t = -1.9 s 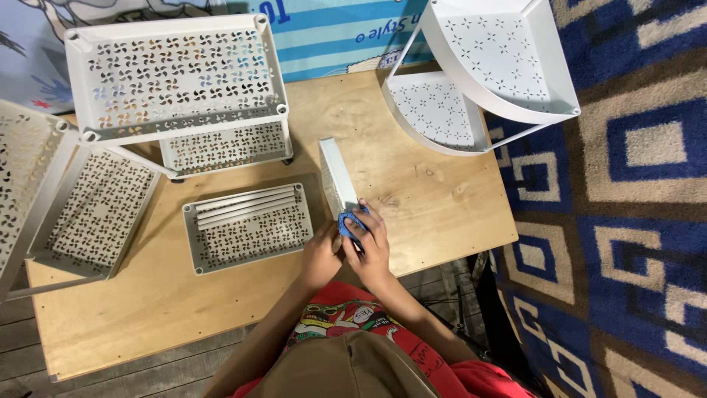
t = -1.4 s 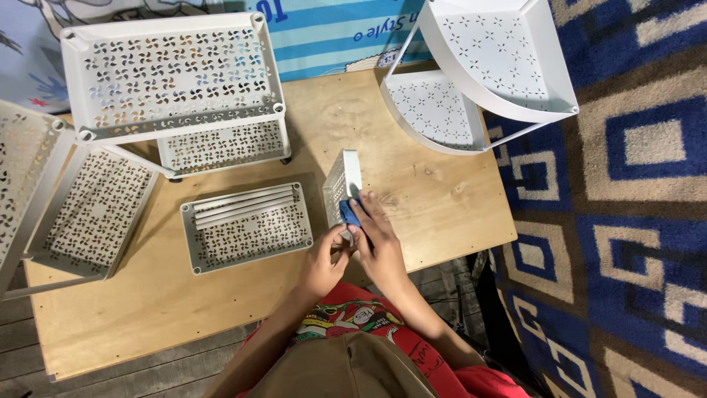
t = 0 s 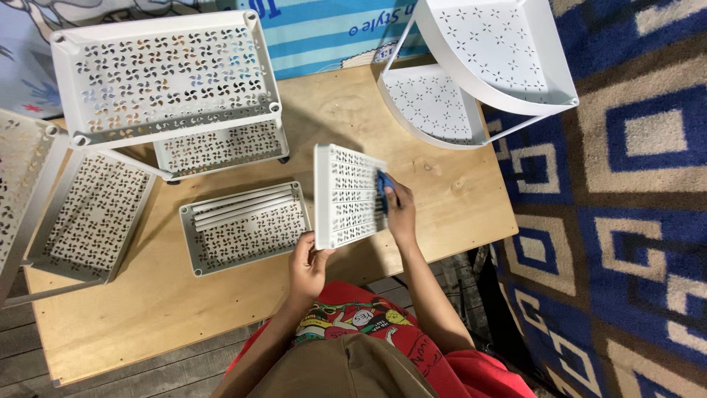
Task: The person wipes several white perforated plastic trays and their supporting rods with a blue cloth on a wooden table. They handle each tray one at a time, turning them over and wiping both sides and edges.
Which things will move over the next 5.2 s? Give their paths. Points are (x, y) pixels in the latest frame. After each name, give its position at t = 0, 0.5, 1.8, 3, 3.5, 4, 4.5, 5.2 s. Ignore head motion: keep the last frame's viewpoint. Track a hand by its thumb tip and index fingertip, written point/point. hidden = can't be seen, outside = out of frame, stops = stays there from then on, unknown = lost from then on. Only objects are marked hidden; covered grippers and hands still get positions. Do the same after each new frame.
white perforated rectangular tray: (350, 196) (365, 204) (360, 187) stops
blue cloth: (382, 188) (416, 185) (368, 185) (320, 190) (321, 189) (326, 204) (336, 182) (351, 219)
left hand: (331, 245)/(326, 234) (338, 246)/(332, 238) (339, 230)/(328, 211) (326, 236)/(305, 202) (317, 231)/(306, 209) (319, 229)/(306, 202) (332, 231)/(316, 194) (339, 233)/(320, 196)
right hand: (387, 186)/(386, 174) (421, 180)/(417, 175) (392, 181)/(382, 179) (338, 203)/(320, 182) (318, 200)/(315, 177) (329, 222)/(317, 204) (341, 195)/(329, 177) (355, 233)/(342, 218)

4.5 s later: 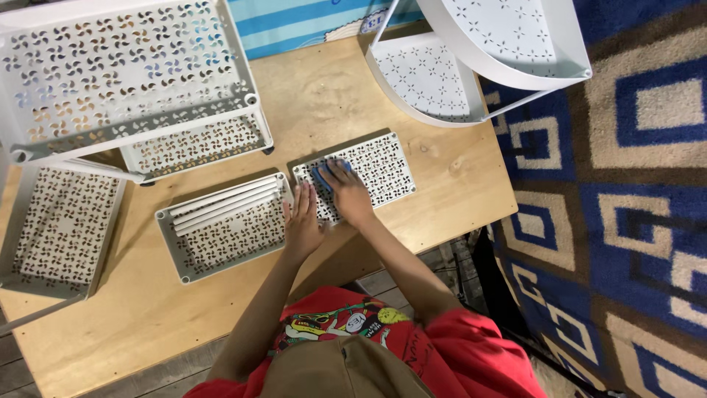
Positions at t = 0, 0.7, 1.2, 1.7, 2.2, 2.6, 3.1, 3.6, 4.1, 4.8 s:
white perforated rectangular tray: (353, 179) (355, 178) (351, 179) (353, 180) (354, 179) (352, 179) (342, 185) (337, 188) (334, 191) (325, 199)
blue cloth: (330, 174) (347, 210) (344, 158) (359, 202) (356, 165) (361, 204) (369, 191) (364, 194) (360, 197) (348, 206)
left hand: (328, 224)/(309, 187) (335, 226)/(314, 188) (339, 229)/(322, 186) (340, 227)/(324, 185) (339, 229)/(324, 186) (338, 228)/(322, 187) (330, 233)/(313, 191) (324, 237)/(307, 195) (319, 239)/(303, 196) (311, 245)/(294, 204)
right hand: (336, 186)/(322, 168) (352, 225)/(337, 210) (352, 174)/(333, 155) (363, 217)/(347, 201) (360, 180)/(345, 160) (360, 221)/(350, 203) (372, 207)/(358, 184) (367, 211)/(354, 187) (362, 213)/(349, 190) (348, 222)/(336, 202)

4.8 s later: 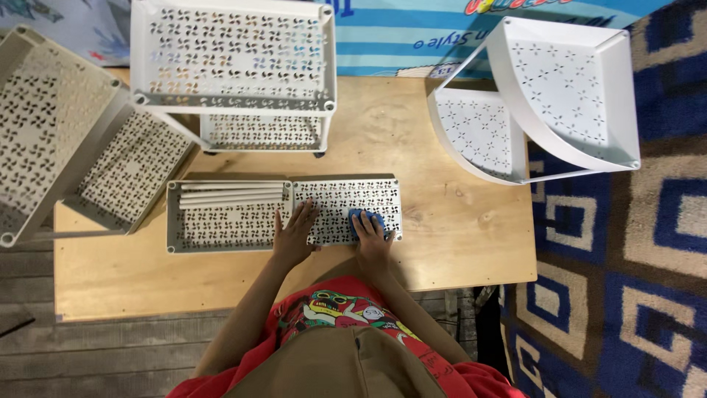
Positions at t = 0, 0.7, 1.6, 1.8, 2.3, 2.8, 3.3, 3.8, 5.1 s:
blue cloth: (366, 224) (359, 221) (356, 234) (373, 198) (370, 234) (382, 188) (384, 235) (385, 229) (403, 240)
left hand: (320, 251)/(316, 208) (317, 252)/(307, 207) (343, 250)/(337, 201) (343, 250)/(337, 200) (344, 250)/(339, 200) (344, 251)/(338, 201) (347, 251)/(341, 199) (296, 232)/(280, 207) (264, 203)/(274, 201)
right hand: (361, 239)/(355, 217) (359, 233)/(349, 210) (356, 250)/(349, 232) (380, 215)/(368, 191) (372, 250)/(361, 230) (386, 204)/(376, 179) (386, 250)/(377, 233) (386, 205)/(392, 202) (412, 215)/(409, 198)

